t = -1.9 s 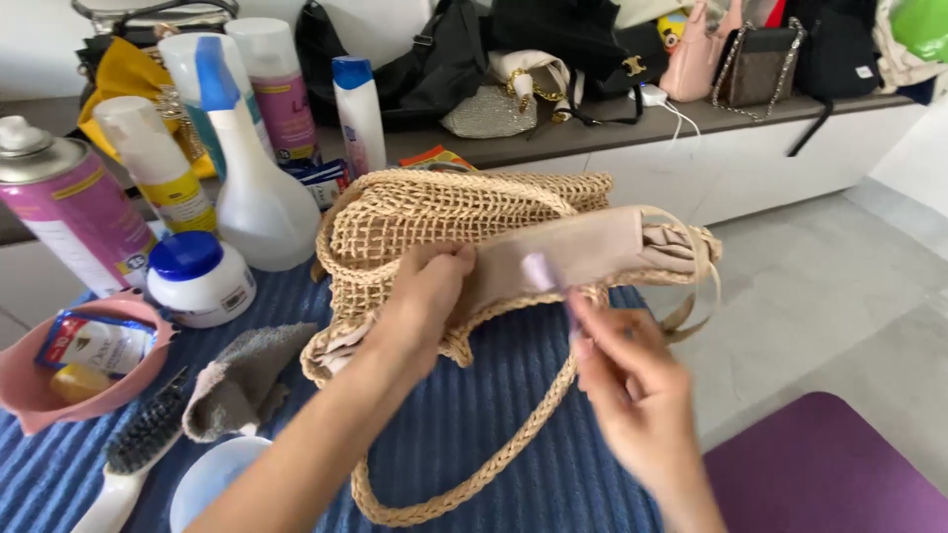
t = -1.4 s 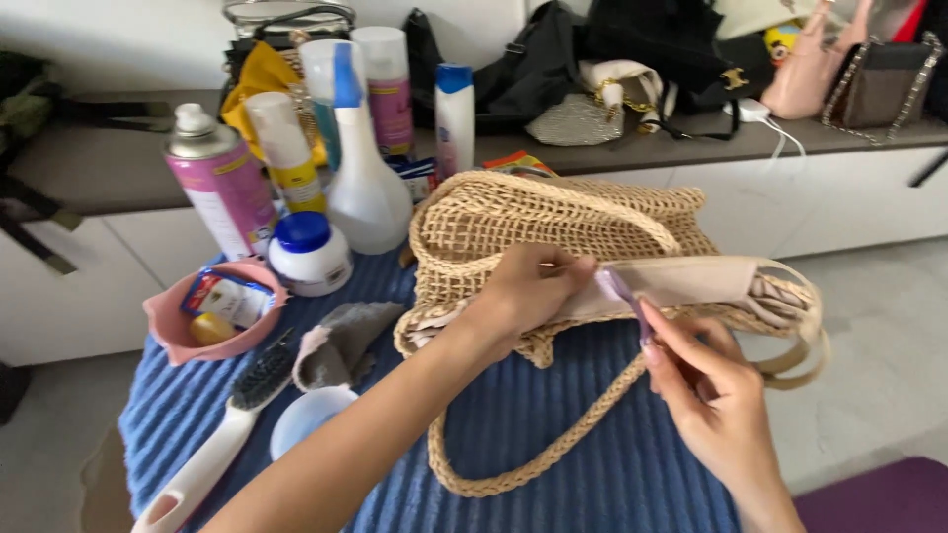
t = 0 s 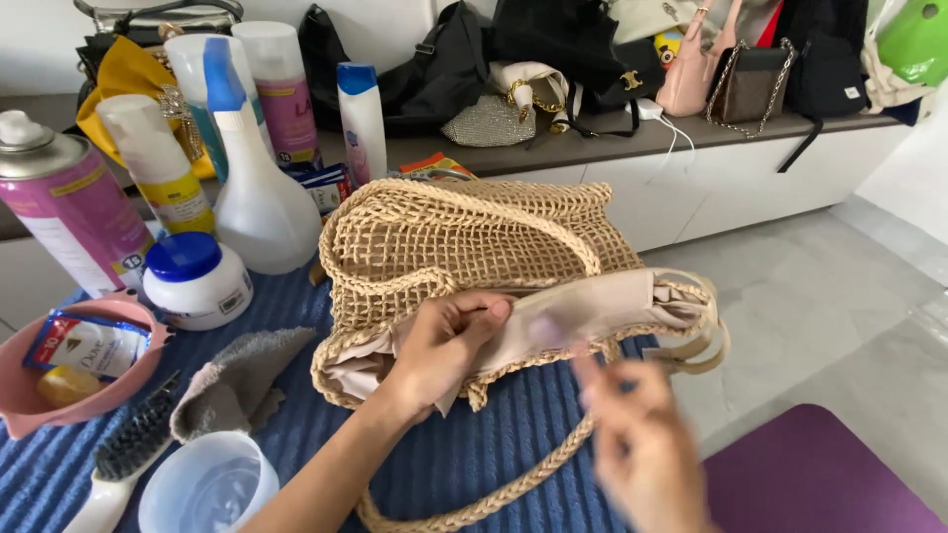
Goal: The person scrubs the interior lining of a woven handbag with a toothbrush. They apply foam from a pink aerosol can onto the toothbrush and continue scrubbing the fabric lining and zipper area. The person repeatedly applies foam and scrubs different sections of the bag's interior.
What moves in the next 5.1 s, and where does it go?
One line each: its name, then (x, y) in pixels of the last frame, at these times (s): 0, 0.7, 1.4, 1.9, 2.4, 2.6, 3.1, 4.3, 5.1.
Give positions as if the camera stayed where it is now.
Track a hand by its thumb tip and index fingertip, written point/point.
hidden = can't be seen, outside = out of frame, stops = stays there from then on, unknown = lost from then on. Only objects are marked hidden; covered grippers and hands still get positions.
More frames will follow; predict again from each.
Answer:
purple toothbrush: (581, 363) (568, 363) (600, 337) (561, 369) (577, 352) (540, 350) (610, 315) (173, 359) (152, 397)
left hand: (506, 309)/(524, 314) (507, 311)/(524, 316) (506, 315)/(525, 316) (508, 317)/(527, 320) (510, 319)/(525, 335) (510, 325)/(525, 333) (509, 318)/(521, 335) (497, 332)/(515, 326) (517, 324)/(531, 317)
right hand: (605, 412)/(576, 388) (586, 411)/(568, 354) (611, 373)/(597, 326) (593, 387)/(554, 360) (622, 370)/(561, 344) (594, 349)/(525, 348) (621, 334)/(582, 312) (169, 354)/(64, 372) outside

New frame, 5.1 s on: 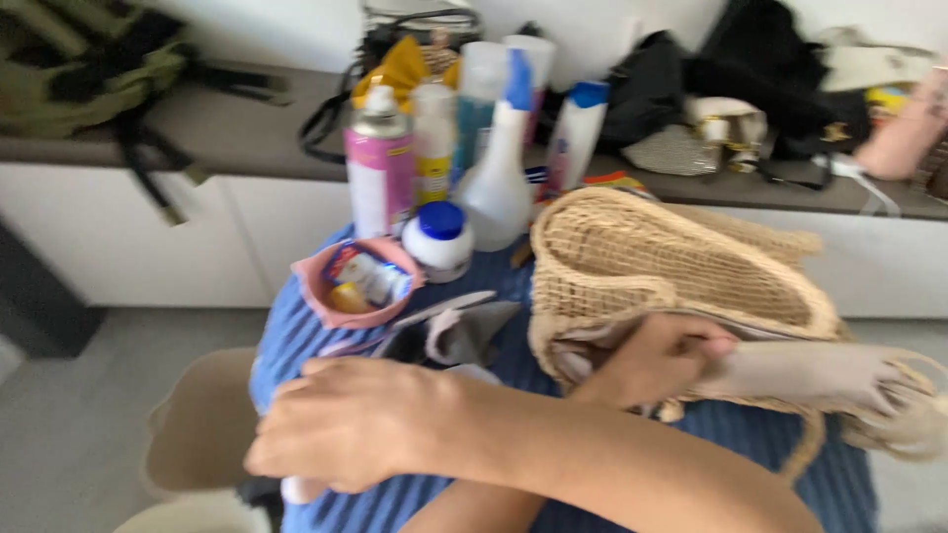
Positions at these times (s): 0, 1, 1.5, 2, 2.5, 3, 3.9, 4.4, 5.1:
woven straw handbag: (689, 296) (707, 300) (707, 301) (710, 297) (701, 298) (700, 300) (687, 293) (675, 288) (699, 299)
purple toothbrush: (407, 323) (407, 323) (407, 323) (407, 323) (407, 323) (407, 323) (402, 320) (635, 293) (798, 423)
orange and white scrub brush: (378, 370) (747, 398) (731, 423) (722, 433) (709, 449) (846, 411) (442, 362) stops
left hand: (726, 351)/(739, 349) (723, 345)/(752, 350) (727, 332)/(749, 357) (724, 344)/(748, 358) (710, 342)/(734, 358) (712, 340)/(726, 348) (624, 316)/(633, 303) (694, 349)/(715, 335) (713, 343)/(736, 349)
right hand: (307, 486)/(290, 464) (793, 444)/(764, 382) (751, 443)/(737, 419) (740, 455)/(727, 414) (724, 466)/(705, 425) (858, 426)/(860, 381) (440, 310)/(439, 311) (682, 326)/(674, 303) (817, 480)/(805, 428)

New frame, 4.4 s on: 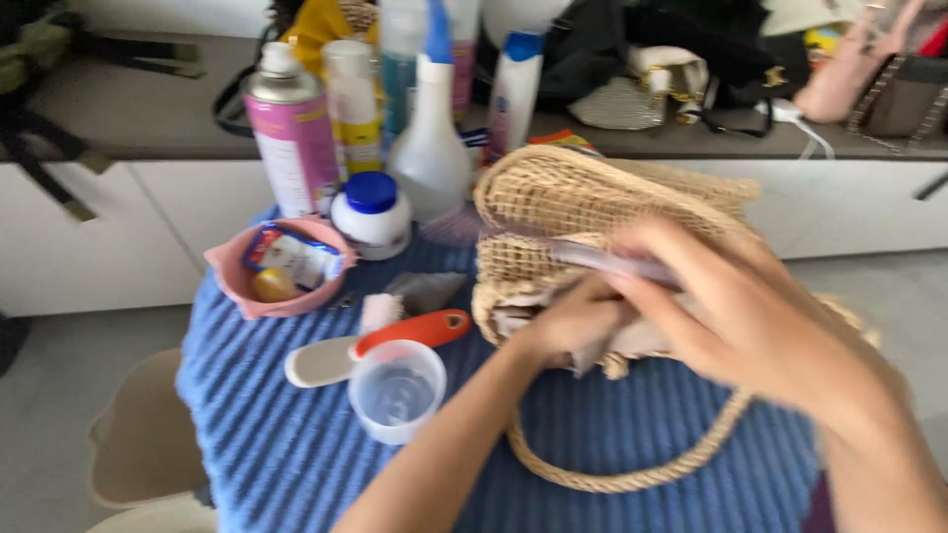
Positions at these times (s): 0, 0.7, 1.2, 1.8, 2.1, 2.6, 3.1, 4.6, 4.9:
woven straw handbag: (622, 244) (633, 253) (632, 256) (639, 257) stops
purple toothbrush: (570, 252) (738, 366) (742, 360) (761, 377) (697, 388) (792, 373) (802, 284) (685, 331) (721, 340)
left hand: (643, 304)/(663, 288) (658, 297)/(681, 300) (656, 299)/(678, 302) (659, 296)/(682, 298) (656, 296)/(674, 298) (664, 287)/(692, 304) (593, 343)/(597, 304) (583, 342)/(605, 300) (604, 324)/(607, 310)
right hand: (620, 283)/(612, 259) (760, 418)/(748, 370) (771, 416)/(755, 361) (752, 444)/(730, 401) (722, 452)/(696, 379) (801, 412)/(800, 363) (779, 316)/(801, 272) (716, 377)/(673, 345) (755, 385)/(726, 331)

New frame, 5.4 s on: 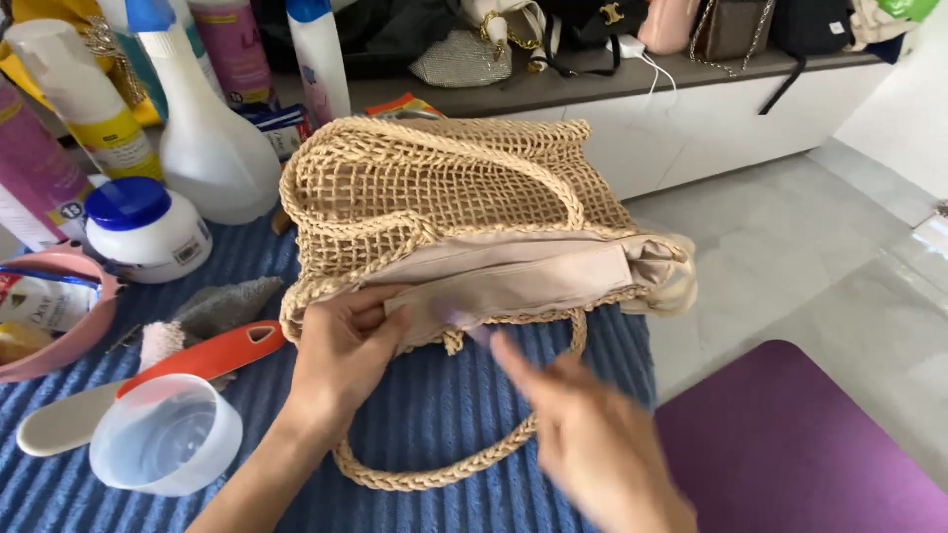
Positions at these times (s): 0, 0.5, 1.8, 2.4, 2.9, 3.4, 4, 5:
purple toothbrush: (496, 343) (647, 302) (599, 337) (634, 335) (626, 334) (458, 387) (274, 460) (329, 440)
translucent plastic cap: (166, 434) (166, 434) (166, 434) (166, 434) (166, 434) (166, 434) (222, 451) (207, 419)
left hand: (409, 312)/(418, 289) (406, 311)/(408, 289) (529, 327)/(542, 277) (531, 331)/(534, 284) (519, 304)/(540, 275) (250, 488)/(88, 433) (175, 467)/(144, 417) (143, 444)/(146, 392)
right hand: (555, 407)/(498, 329) (677, 374)/(647, 289) (676, 397)/(626, 314) (670, 399)/(626, 327) (650, 405)/(619, 334) (484, 438)/(428, 378) (346, 458)/(285, 442) (410, 484)/(317, 428)

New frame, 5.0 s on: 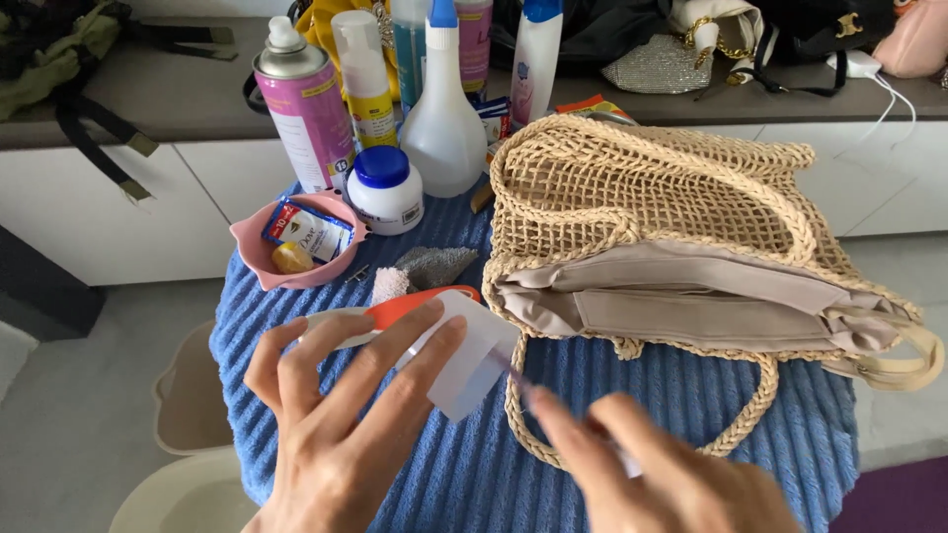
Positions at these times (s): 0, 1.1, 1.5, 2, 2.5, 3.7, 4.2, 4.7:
purple toothbrush: (541, 403) (399, 159) (353, 79) (322, 99) (286, 119) (475, 96) (694, 277) (871, 424)
translucent plastic cap: (462, 355) outside (201, 157) (267, 167) (271, 173) outside (306, 33) hidden
left hand: (426, 361)/(444, 321) outside (189, 91)/(205, 101) (279, 129)/(257, 86) (281, 141)/(257, 87) outside (333, 25)/outside (446, 275)/(438, 226)

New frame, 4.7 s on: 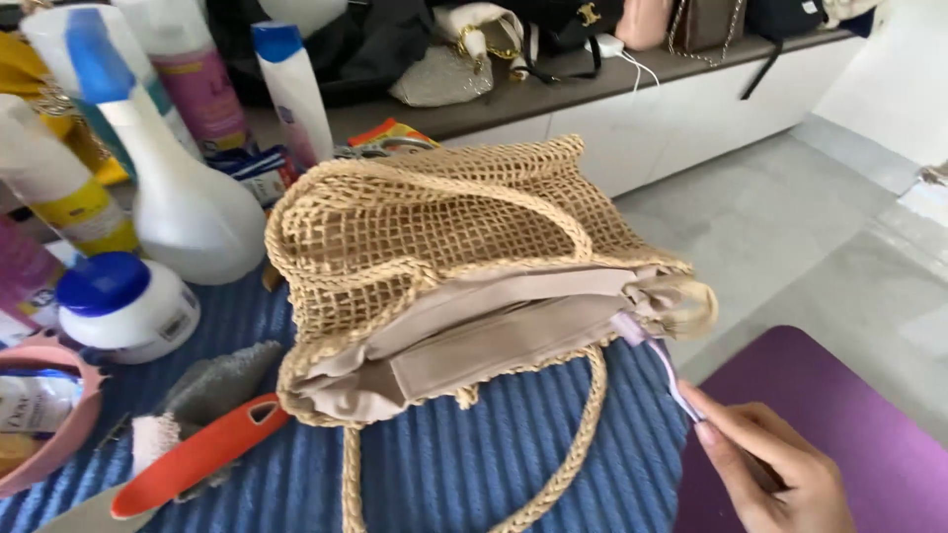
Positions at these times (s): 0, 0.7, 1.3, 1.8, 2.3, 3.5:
purple toothbrush: (675, 388) (618, 358) (637, 378) (610, 391) (626, 372) (585, 402)
left hand: (201, 418)/(166, 363) (543, 466)/(507, 388) (545, 464)/(510, 390) (541, 457)/(510, 390) (539, 459)/(508, 391) (540, 461)/(503, 389)
right hand: (702, 428)/(686, 377) (715, 441)/(638, 342) (690, 460)/(639, 374) (667, 424)/(642, 350) (665, 445)/(656, 377) (669, 459)/(621, 386)

